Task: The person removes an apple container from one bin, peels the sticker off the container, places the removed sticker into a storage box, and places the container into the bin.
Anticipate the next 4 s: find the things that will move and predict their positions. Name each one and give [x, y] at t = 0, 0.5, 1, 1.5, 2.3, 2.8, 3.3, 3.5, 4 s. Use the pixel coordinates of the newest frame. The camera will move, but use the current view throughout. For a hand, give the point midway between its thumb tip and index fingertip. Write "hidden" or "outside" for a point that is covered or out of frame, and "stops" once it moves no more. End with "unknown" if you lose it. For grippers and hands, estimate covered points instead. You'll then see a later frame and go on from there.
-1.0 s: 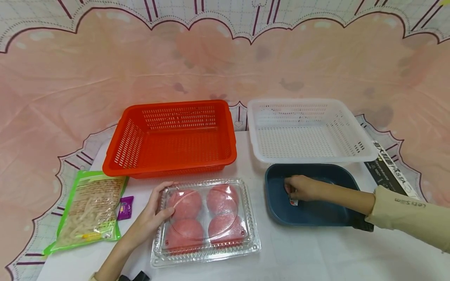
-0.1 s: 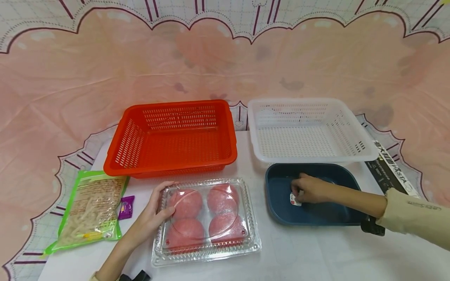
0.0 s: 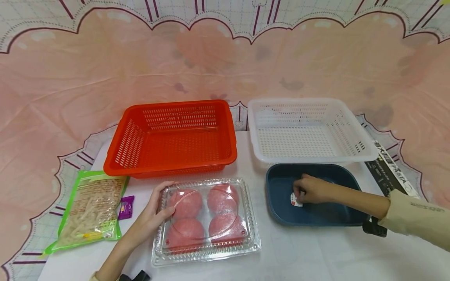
left hand: [169, 195] [169, 194] [169, 194] [170, 194] [169, 194] [164, 195] [163, 203] [162, 203] [166, 221]
right hand: [293, 200] [297, 201] [305, 205] [300, 198] [234, 185] [233, 187] [236, 195] [236, 196] [234, 213]

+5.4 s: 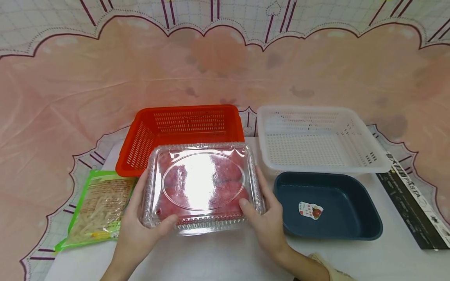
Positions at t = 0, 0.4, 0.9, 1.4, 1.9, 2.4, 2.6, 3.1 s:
clear plastic container of apples: [203, 185] [196, 165] [188, 135] [186, 126] [187, 132] [188, 137] stops
left hand: [161, 189] [152, 168] [152, 138] [155, 124] [162, 131] [165, 139] [165, 140] [166, 136]
right hand: [245, 182] [232, 163] [217, 130] [204, 125] [204, 133] [205, 138] [206, 140] [206, 135]

